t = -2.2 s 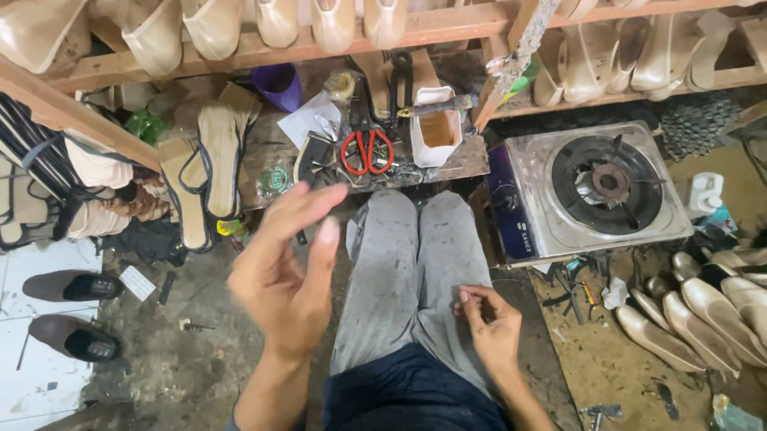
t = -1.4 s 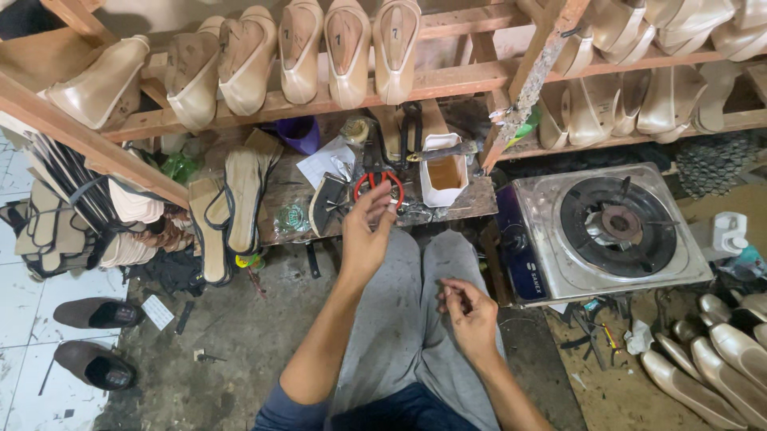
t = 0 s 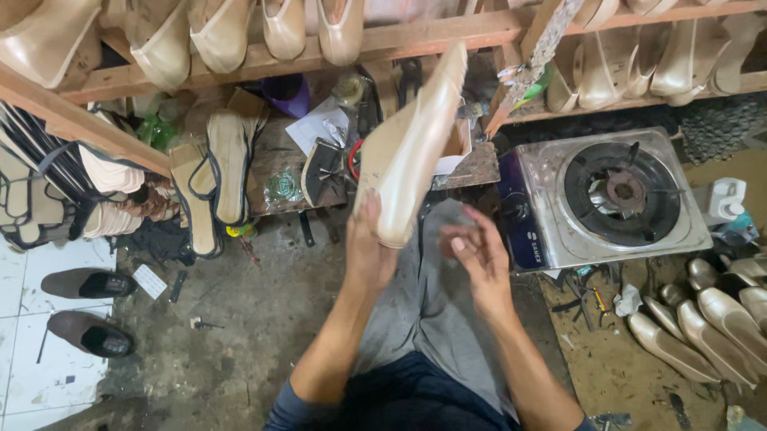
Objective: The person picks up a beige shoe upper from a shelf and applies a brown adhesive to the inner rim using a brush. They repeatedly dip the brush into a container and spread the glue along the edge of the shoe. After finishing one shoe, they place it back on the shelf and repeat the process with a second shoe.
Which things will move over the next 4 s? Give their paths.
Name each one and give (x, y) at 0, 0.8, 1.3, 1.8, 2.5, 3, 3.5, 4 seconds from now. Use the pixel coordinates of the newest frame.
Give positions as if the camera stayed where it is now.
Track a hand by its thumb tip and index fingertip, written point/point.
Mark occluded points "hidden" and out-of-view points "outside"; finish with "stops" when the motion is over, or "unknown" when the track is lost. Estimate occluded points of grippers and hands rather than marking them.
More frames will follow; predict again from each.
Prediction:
beige shoe upper on a last: (411, 146) (430, 216) (402, 259) (440, 231) (435, 241) (428, 242) (442, 235) (428, 252)
left hand: (370, 198)/(386, 181) (387, 208)/(406, 185) (394, 222)/(435, 216) (417, 223)/(424, 191) (414, 235)/(427, 204) (395, 225)/(440, 230) (437, 277)/(437, 204) (442, 174)/(415, 104)
right hand: (455, 243)/(466, 209) (426, 268)/(484, 200) (462, 261)/(435, 199) (489, 184)/(483, 166) (468, 183)/(470, 162) (471, 177)/(460, 161) (475, 126)/(471, 110) (452, 126)/(455, 112)

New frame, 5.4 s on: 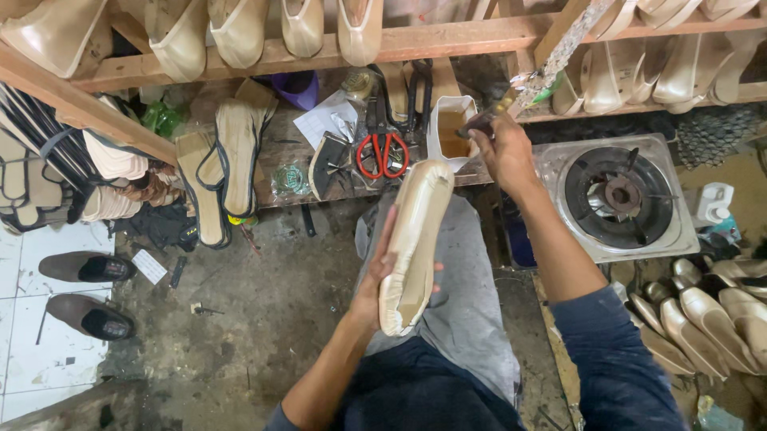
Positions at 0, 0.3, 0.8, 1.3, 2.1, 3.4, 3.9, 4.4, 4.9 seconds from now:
beige shoe upper on a last: (413, 247) (387, 249) (389, 251) (385, 249) (399, 243) (422, 242) (428, 249) (433, 253) (429, 248)
glue brush with yellow-tipped handle: (489, 115) (460, 127) (472, 118) (479, 117) (496, 119) (550, 216) (555, 256) (556, 243) (535, 272)
left hand: (394, 263)/(388, 208) (345, 248)/(387, 232) (348, 247)/(381, 219) (346, 244)/(374, 218) (360, 234)/(398, 210) (379, 250)/(399, 192) (395, 269)/(400, 201) (392, 261)/(408, 203) (390, 256)/(401, 198)
right hand: (472, 134)/(478, 125) (460, 147)/(465, 132) (467, 139)/(474, 127) (472, 137)/(483, 132) (483, 142)/(492, 136) (479, 212)/(491, 195) (487, 224)/(499, 209) (488, 217)/(503, 203) (472, 245)/(483, 231)

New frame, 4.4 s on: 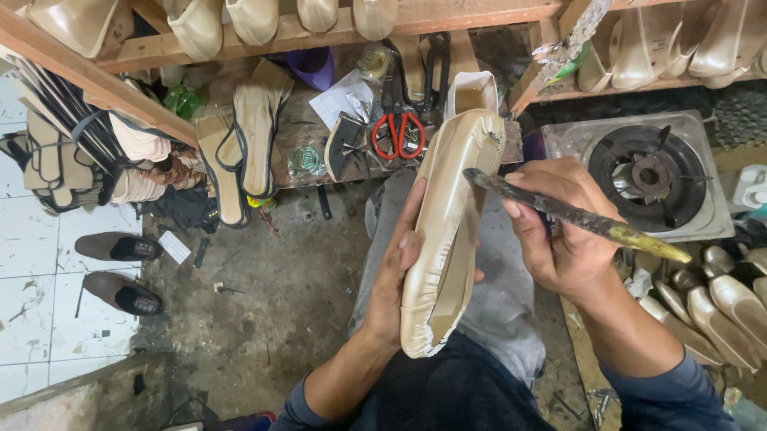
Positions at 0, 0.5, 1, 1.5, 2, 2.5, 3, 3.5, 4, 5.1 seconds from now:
beige shoe upper on a last: (448, 232) (444, 227) (442, 222) (445, 222) (448, 216) (423, 201) (419, 207) (433, 195) (440, 199) (441, 197)
glue brush with yellow-tipped handle: (575, 217) (552, 247) (534, 268) (558, 240) (529, 272) (489, 98) (489, 99) (535, 183) (527, 181) (524, 216)
left hand: (406, 237)/(423, 182) (404, 232)/(416, 177) (403, 224)/(416, 170) (407, 224)/(420, 172) (409, 213)/(420, 166) (389, 199)/(402, 164) (388, 200)/(402, 170) (401, 191)/(415, 151) (409, 199)/(414, 156) (416, 189)/(422, 146)
right hand: (504, 194)/(520, 179) (487, 223)/(499, 208) (485, 229)/(490, 217) (493, 215)/(497, 203) (481, 239)/(482, 220) (483, 117)/(491, 107) (489, 124)/(504, 119) (485, 194)/(493, 175) (476, 196)/(480, 181) (480, 214)/(478, 197)

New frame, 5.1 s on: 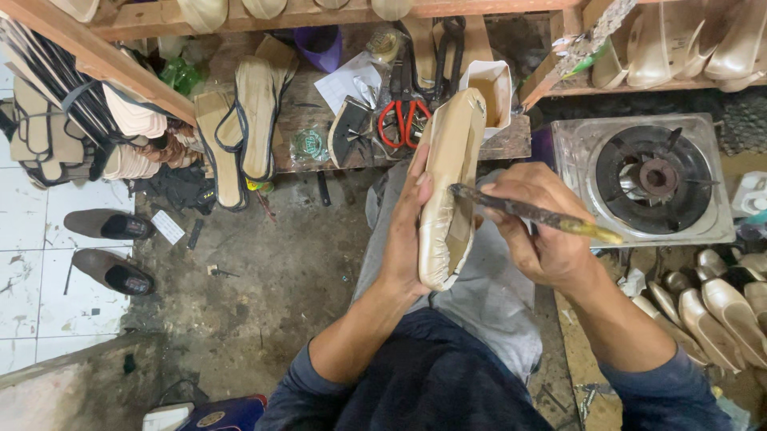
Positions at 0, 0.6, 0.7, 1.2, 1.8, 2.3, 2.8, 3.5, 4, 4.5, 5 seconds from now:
beige shoe upper on a last: (449, 189) (446, 190) (447, 189) (450, 192) (451, 193) (454, 194) (453, 195) (453, 196) (447, 200) (416, 219) (402, 205)
glue brush with yellow-tipped handle: (536, 213) (519, 246) (513, 250) (510, 256) (507, 293) (512, 290) (508, 291) (543, 148) (498, 257) (496, 90) (512, 75)
left hand: (425, 181)/(432, 135) (426, 178)/(433, 135) (424, 177)/(432, 138) (425, 175)/(437, 140) (423, 174)/(445, 143) (427, 174)/(446, 143) (425, 178)/(445, 147) (430, 181)/(440, 144) (422, 183)/(437, 151) (383, 222)/(402, 187) (417, 246)/(374, 188)
right hand: (490, 209)/(490, 192) (483, 228)/(478, 206) (484, 233)/(477, 207) (481, 238)/(475, 210) (480, 264)/(465, 235) (484, 261)/(468, 236) (480, 271)/(468, 247) (500, 189)/(498, 176) (481, 256)/(469, 234) (491, 109)/(502, 102) (506, 97)/(522, 94)

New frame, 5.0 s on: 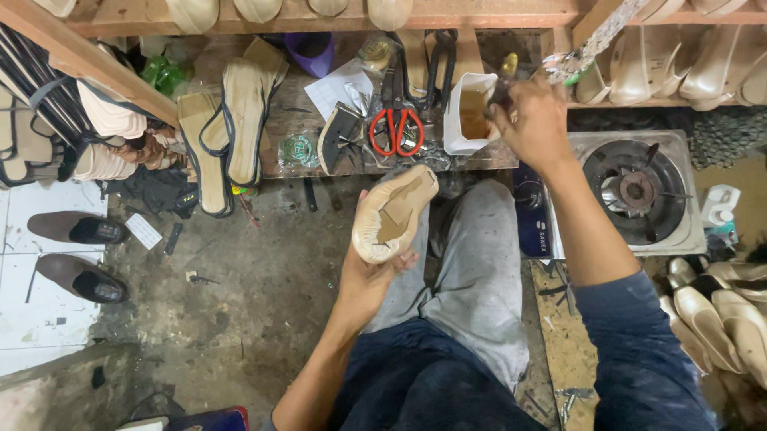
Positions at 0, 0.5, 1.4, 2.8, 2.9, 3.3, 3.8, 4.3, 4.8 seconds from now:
beige shoe upper on a last: (393, 214) (398, 210) (451, 202) (450, 210) (450, 211) (451, 211) (452, 215) (452, 220) (451, 223)
glue brush with yellow-tipped handle: (501, 87) (527, 108) (555, 205) (546, 274) (552, 261) (545, 276) (542, 270) (538, 277) (535, 282)
left hand: (408, 256)/(364, 196) (425, 249)/(367, 198) (470, 247)/(430, 203) (467, 259)/(433, 200) (466, 259)/(433, 200) (468, 258)/(432, 198) (469, 261)/(435, 199) (470, 265)/(436, 198) (470, 270)/(439, 197)
right hand: (495, 109)/(510, 107) (507, 132)/(512, 131) (495, 213)/(500, 198) (497, 240)/(491, 231) (494, 232)/(495, 222) (507, 236)/(493, 231) (505, 245)/(491, 231) (493, 253)/(485, 236) (494, 266)/(485, 236)

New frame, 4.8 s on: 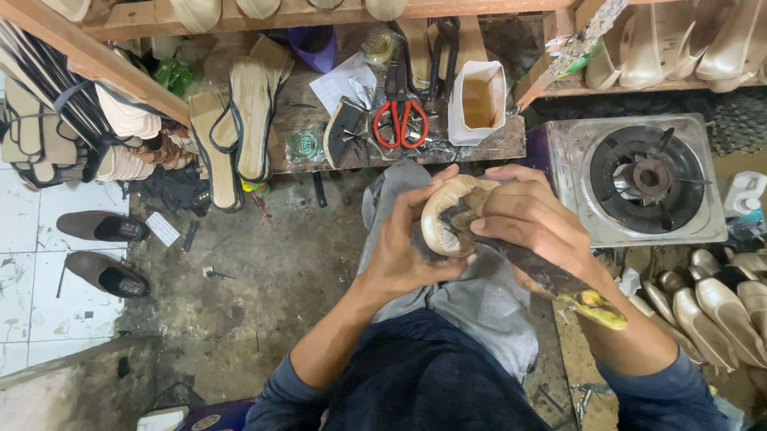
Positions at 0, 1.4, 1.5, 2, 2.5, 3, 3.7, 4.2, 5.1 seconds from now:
beige shoe upper on a last: (453, 212) (451, 217) (449, 217) (416, 196) (407, 198) (418, 196) (457, 176) (453, 191) (459, 207)
glue brush with yellow-tipped handle: (535, 267) (511, 287) (514, 277) (497, 92) (493, 81) (508, 89) (548, 213) (574, 193) (561, 235)
left hand: (473, 259)/(439, 186) (473, 263)/(442, 186) (471, 261)/(442, 185) (428, 229)/(393, 160) (418, 233)/(382, 166) (435, 234)/(397, 165) (469, 226)/(429, 159) (468, 239)/(432, 162) (469, 254)/(440, 167)
right hand: (493, 251)/(484, 222) (479, 259)/(468, 231) (483, 251)/(472, 223) (490, 112)/(497, 99) (486, 104)/(499, 102) (499, 118)/(514, 113) (487, 198)/(496, 179) (500, 194)/(508, 178) (493, 208)/(504, 194)

